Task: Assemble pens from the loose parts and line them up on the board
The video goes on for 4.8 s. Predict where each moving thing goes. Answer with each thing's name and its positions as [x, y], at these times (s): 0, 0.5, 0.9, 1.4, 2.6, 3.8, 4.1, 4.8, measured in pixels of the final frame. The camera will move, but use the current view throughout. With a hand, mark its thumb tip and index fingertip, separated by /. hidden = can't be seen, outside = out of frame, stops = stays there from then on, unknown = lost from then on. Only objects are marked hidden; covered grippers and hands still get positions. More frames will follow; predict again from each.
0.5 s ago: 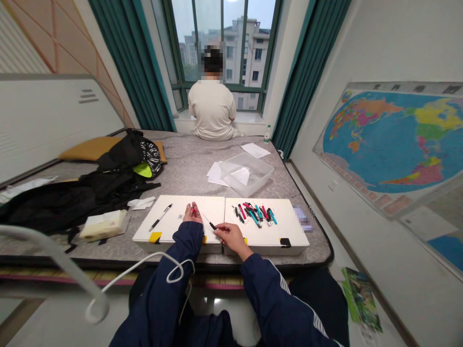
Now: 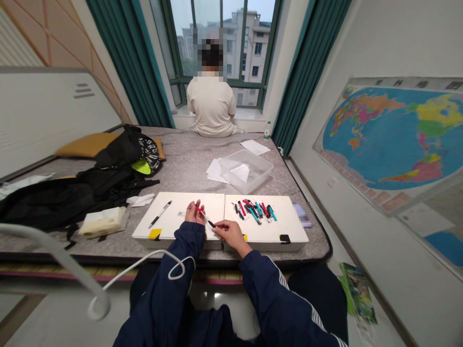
left hand: [194, 204]/[194, 204] [193, 203]/[189, 200] [195, 202]/[193, 199] [209, 207]/[203, 198] [206, 206]/[209, 205] [209, 207]/[209, 207] [209, 207]/[208, 208] [199, 204]/[199, 204]

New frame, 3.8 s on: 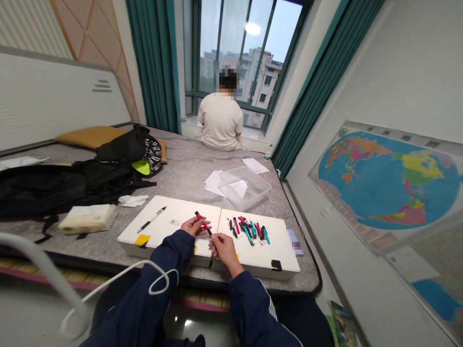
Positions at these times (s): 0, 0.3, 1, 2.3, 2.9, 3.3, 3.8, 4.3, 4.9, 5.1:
red pen barrel: [203, 222] [203, 222] [194, 217] [204, 223] [202, 221] [197, 220] [199, 222] stops
black pen grip with refill: [210, 233] [211, 234] [210, 232] [211, 238] [210, 238] [215, 245] [249, 247] [272, 258] hidden hidden
left hand: [205, 219]/[205, 219] [205, 219]/[204, 220] [196, 214]/[194, 214] [205, 221]/[204, 220] [204, 220]/[203, 219] [200, 218]/[194, 210] [202, 219]/[196, 211] [202, 219]/[196, 213] [202, 219]/[196, 217] [204, 219]/[197, 220]
right hand: [211, 236]/[210, 240] [209, 238]/[213, 233] [211, 237]/[212, 236] [210, 237]/[207, 238] [210, 237]/[208, 241] [216, 236]/[214, 232] [250, 241]/[252, 229] [273, 241]/[269, 242] [265, 242]/[266, 247] [265, 242]/[265, 245]

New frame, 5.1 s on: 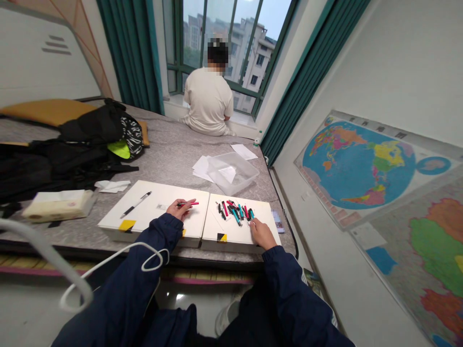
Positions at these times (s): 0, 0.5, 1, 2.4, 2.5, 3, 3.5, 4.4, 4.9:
red pen barrel: [190, 203] [190, 203] [193, 204] [197, 206] [200, 208] [198, 206] [196, 206] stops
black pen grip with refill: hidden hidden hidden [232, 225] [219, 225] [208, 226] hidden hidden hidden
left hand: [192, 204]/[185, 204] [192, 205]/[185, 205] [196, 206]/[187, 207] [201, 210]/[199, 207] [202, 211]/[200, 207] [200, 210]/[199, 207] [199, 209]/[198, 206] stops
right hand: [251, 223]/[251, 226] [252, 224]/[251, 222] [248, 225]/[250, 224] [223, 202]/[224, 204] [212, 199]/[214, 201] [201, 201]/[204, 202] [211, 201]/[211, 204] [249, 221]/[247, 220] [243, 212]/[242, 212]

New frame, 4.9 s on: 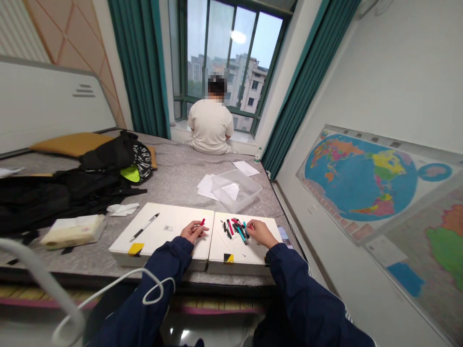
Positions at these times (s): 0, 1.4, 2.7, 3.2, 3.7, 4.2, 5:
red pen barrel: [201, 224] [203, 225] [202, 232] [201, 231] [204, 228] [206, 231] [208, 238]
left hand: [203, 227]/[202, 224] [205, 228]/[204, 225] [209, 234]/[207, 238] [209, 232]/[207, 236] [207, 230]/[208, 229] [209, 234]/[209, 231] [210, 239]/[212, 237]
right hand: [248, 229]/[247, 229] [214, 215]/[210, 214] [209, 207]/[203, 211] [209, 221]/[206, 221] [220, 232]/[218, 232] [226, 234]/[225, 234] [215, 242]/[216, 241]

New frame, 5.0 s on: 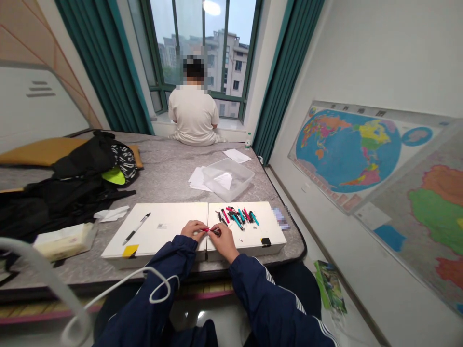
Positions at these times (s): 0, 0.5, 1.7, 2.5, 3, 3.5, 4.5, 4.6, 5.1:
red pen barrel: [204, 229] [204, 227] [201, 227] [201, 227] [200, 228] [201, 228] [185, 222] [181, 224] [183, 213]
black pen grip with refill: [215, 231] [212, 228] [210, 227] [209, 228] [207, 229] [209, 229] [193, 234] [186, 236] [187, 231]
left hand: [206, 230]/[208, 228] [205, 229]/[207, 225] [203, 226]/[204, 224] [203, 226]/[203, 225] [202, 226]/[203, 226] [203, 227]/[203, 227] [181, 215]/[185, 215] [177, 214]/[182, 213] [186, 217]/[185, 208]
right hand: [210, 232]/[211, 231] [215, 224]/[215, 225] [215, 225]/[215, 231] [213, 227]/[213, 235] [211, 228]/[211, 233] [213, 226]/[212, 238] [209, 233]/[209, 233] [211, 230]/[209, 233] [239, 239]/[240, 238]

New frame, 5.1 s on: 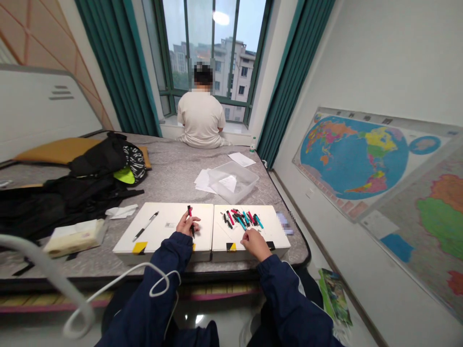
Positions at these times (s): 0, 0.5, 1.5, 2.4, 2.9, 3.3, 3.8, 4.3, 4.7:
red pen barrel: [190, 214] [195, 214] [216, 231] stops
small pen end cap: [247, 232] [246, 233] [229, 226] [227, 230] stops
left hand: [193, 217]/[191, 208] [199, 219]/[198, 212] [215, 233]/[218, 229] stops
right hand: [243, 242]/[244, 240] [247, 243]/[245, 244] [229, 230]/[229, 227] [228, 231]/[226, 231] [229, 228]/[227, 233] [229, 229]/[227, 232] [227, 231]/[227, 231] [228, 229]/[228, 236] [228, 230]/[227, 233]

